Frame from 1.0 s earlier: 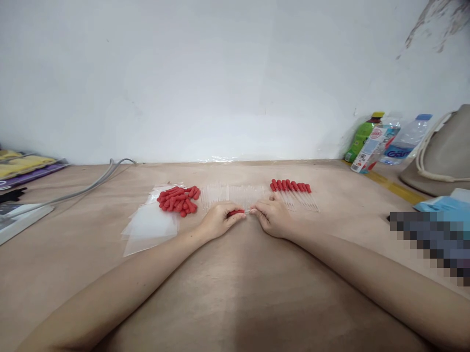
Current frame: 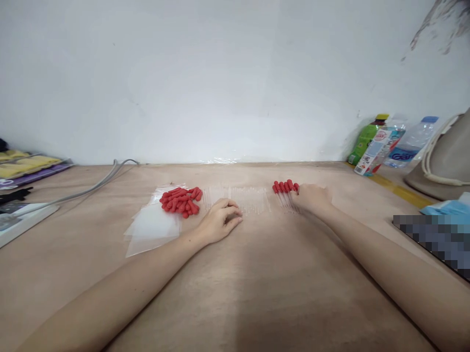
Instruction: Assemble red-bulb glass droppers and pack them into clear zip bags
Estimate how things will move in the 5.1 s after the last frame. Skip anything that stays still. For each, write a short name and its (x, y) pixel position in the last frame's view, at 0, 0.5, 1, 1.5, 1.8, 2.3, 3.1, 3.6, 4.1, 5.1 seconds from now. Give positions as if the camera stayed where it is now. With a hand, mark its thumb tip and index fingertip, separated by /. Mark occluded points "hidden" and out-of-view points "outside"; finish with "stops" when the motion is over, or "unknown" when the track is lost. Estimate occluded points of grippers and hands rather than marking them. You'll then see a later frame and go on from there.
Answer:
red rubber bulb: (283, 189) (311, 190) stops
clear glass dropper tube: (293, 201) (318, 204) stops
red rubber bulb: hidden hidden hidden hidden (193, 196) (235, 201) (239, 205) (242, 211) (242, 214) (271, 180)
clear glass dropper tube: hidden hidden (263, 195) (269, 202) (266, 204) (259, 206) (255, 207) (255, 210) (254, 214) (278, 194)
left hand: (241, 219)/(244, 217) (241, 219)/(245, 218) (237, 215)/(234, 211) (193, 213)/(198, 213) (201, 206)/(201, 205) (241, 208)/(235, 206) (242, 209)/(245, 204) (243, 213)/(248, 213) (247, 218)/(250, 220) (241, 218)/(243, 212)
right hand: (295, 192)/(301, 198) (266, 194)/(270, 200) (264, 192)/(267, 199) (270, 208)/(273, 211) (269, 208)/(269, 210) (265, 210)/(262, 210) (258, 212)/(255, 210) (258, 212)/(252, 211) (257, 214)/(254, 217) (276, 189)/(280, 197)

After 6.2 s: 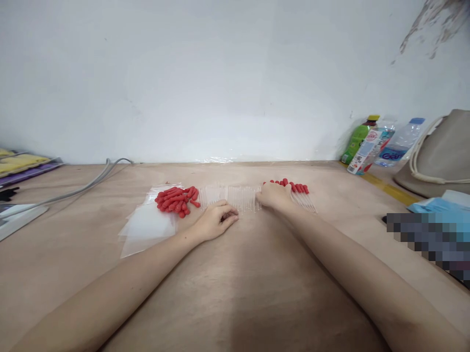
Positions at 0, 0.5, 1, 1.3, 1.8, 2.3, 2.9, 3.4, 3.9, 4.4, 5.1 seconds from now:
red rubber bulb: hidden hidden (199, 205) (211, 206) (234, 210) (235, 208) (238, 215) (237, 214) (237, 212) (239, 215) (238, 217)
clear glass dropper tube: hidden (261, 189) (261, 205) (258, 205) (255, 208) (252, 210) (252, 216) (251, 216) (251, 211) (251, 216) (251, 217)
left hand: (238, 217)/(240, 216) (219, 206)/(221, 207) (190, 203)/(197, 205) (193, 202)/(204, 200) (239, 212)/(234, 211) (239, 211)/(242, 209) (240, 217)/(245, 219) (242, 217)/(245, 217) (241, 217)/(245, 211) (244, 220)/(247, 216) (243, 221)/(244, 217)
right hand: (262, 193)/(264, 196) (263, 192)/(267, 197) (264, 209)/(260, 205) (265, 209)/(260, 207) (263, 211)/(262, 211) (258, 213)/(257, 214) (258, 216)/(253, 218) (257, 216)/(254, 218) (257, 214)/(251, 213) (256, 217)/(249, 216) (255, 219)/(249, 217)

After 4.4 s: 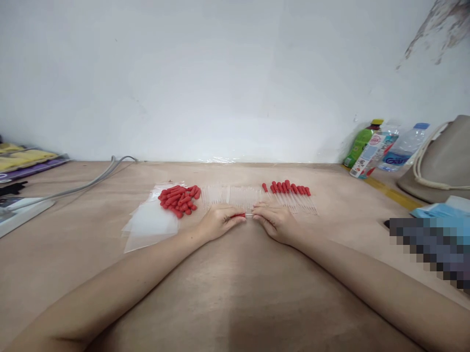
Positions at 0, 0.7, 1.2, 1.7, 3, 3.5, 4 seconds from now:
red rubber bulb: (241, 215) (239, 217) (238, 218) (237, 218) (267, 179) (269, 187) (269, 187)
clear glass dropper tube: (253, 216) (252, 217) (251, 217) (251, 217) (276, 192) hidden hidden
left hand: (245, 220)/(248, 216) (244, 221)/(246, 217) (246, 221)/(247, 220) (245, 221)/(247, 221) (241, 218)/(244, 207) (240, 218)/(243, 217) (240, 218)/(243, 219)
right hand: (257, 217)/(250, 216) (256, 219)/(250, 217) (254, 218)/(248, 219) (251, 218)/(247, 222) (273, 189)/(275, 196) (269, 191)/(277, 196) (264, 197)/(267, 200)

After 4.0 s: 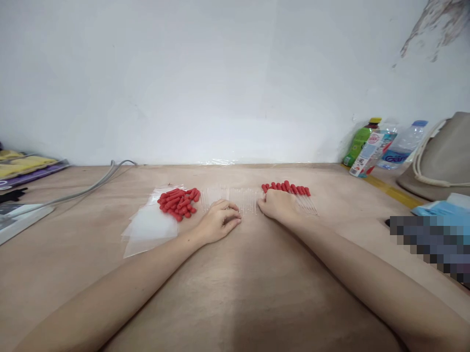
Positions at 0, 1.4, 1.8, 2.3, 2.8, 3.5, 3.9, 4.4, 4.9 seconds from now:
red rubber bulb: hidden hidden (239, 213) (240, 209) (238, 211) (240, 218) (239, 217) (239, 219) (278, 179)
clear glass dropper tube: hidden (261, 202) (258, 210) (255, 212) (254, 215) (254, 218) (253, 217) (252, 219) (284, 191)
left hand: (240, 220)/(243, 220) (214, 188)/(213, 185) (245, 216)/(240, 215) (245, 213)/(244, 210) (243, 214)/(244, 214) (245, 220)/(249, 220) (245, 221)/(247, 217) (245, 222)/(245, 220) (241, 220)/(244, 214)
right hand: (264, 198)/(267, 201) (268, 210)/(263, 203) (265, 213)/(261, 212) (262, 217)/(257, 215) (259, 221)/(253, 220) (259, 217)/(255, 219) (255, 217)/(255, 221) (253, 220)/(255, 223) (281, 184)/(285, 195)

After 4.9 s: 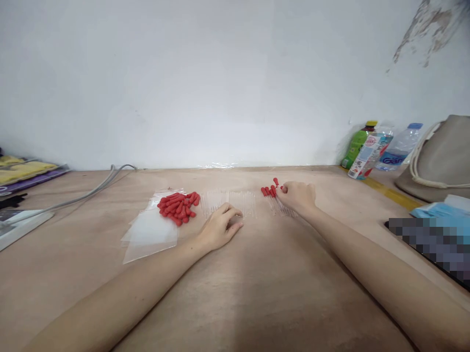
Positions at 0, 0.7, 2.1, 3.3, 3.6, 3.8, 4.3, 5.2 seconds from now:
red rubber bulb: hidden hidden hidden (238, 216) (239, 216) (239, 216) (242, 225) (239, 224)
clear glass dropper tube: hidden hidden (265, 208) (255, 219) (255, 219) (254, 220) (255, 225) (252, 224)
left hand: (240, 223)/(243, 217) (241, 224)/(243, 224) (197, 199)/(192, 202) (240, 218)/(242, 218) (241, 218)/(242, 218) (242, 219)/(244, 218) (244, 226)/(247, 226) (244, 227)/(246, 225)
right hand: (279, 187)/(285, 197) (258, 199)/(265, 206) (270, 212)/(267, 211) (260, 223)/(256, 221) (260, 222)/(256, 220) (260, 224)/(254, 222) (261, 223)/(254, 224) (252, 224)/(254, 228)

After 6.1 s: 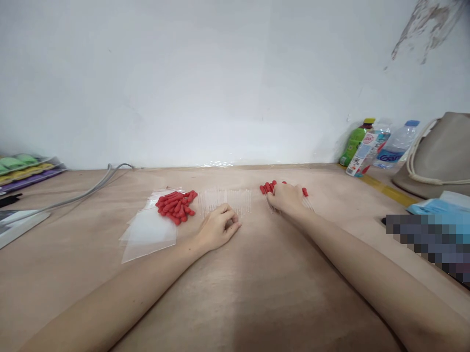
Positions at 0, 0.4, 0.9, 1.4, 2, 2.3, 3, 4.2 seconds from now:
clear glass dropper tube: hidden (249, 203) (250, 196) (265, 203) (261, 208) (257, 213) (253, 219) (253, 226)
left hand: (239, 223)/(237, 225) (238, 223)/(236, 223) (209, 195)/(206, 195) (192, 199)/(185, 199) (233, 227)/(236, 224) (241, 221)/(243, 223) (241, 219)/(243, 219) (244, 229)/(247, 227)
right hand: (271, 192)/(274, 197) (251, 196)/(255, 199) (253, 194)/(255, 200) (268, 206)/(270, 207) (267, 212)/(263, 211) (264, 217)/(258, 216) (260, 222)/(253, 222) (253, 224)/(255, 232)

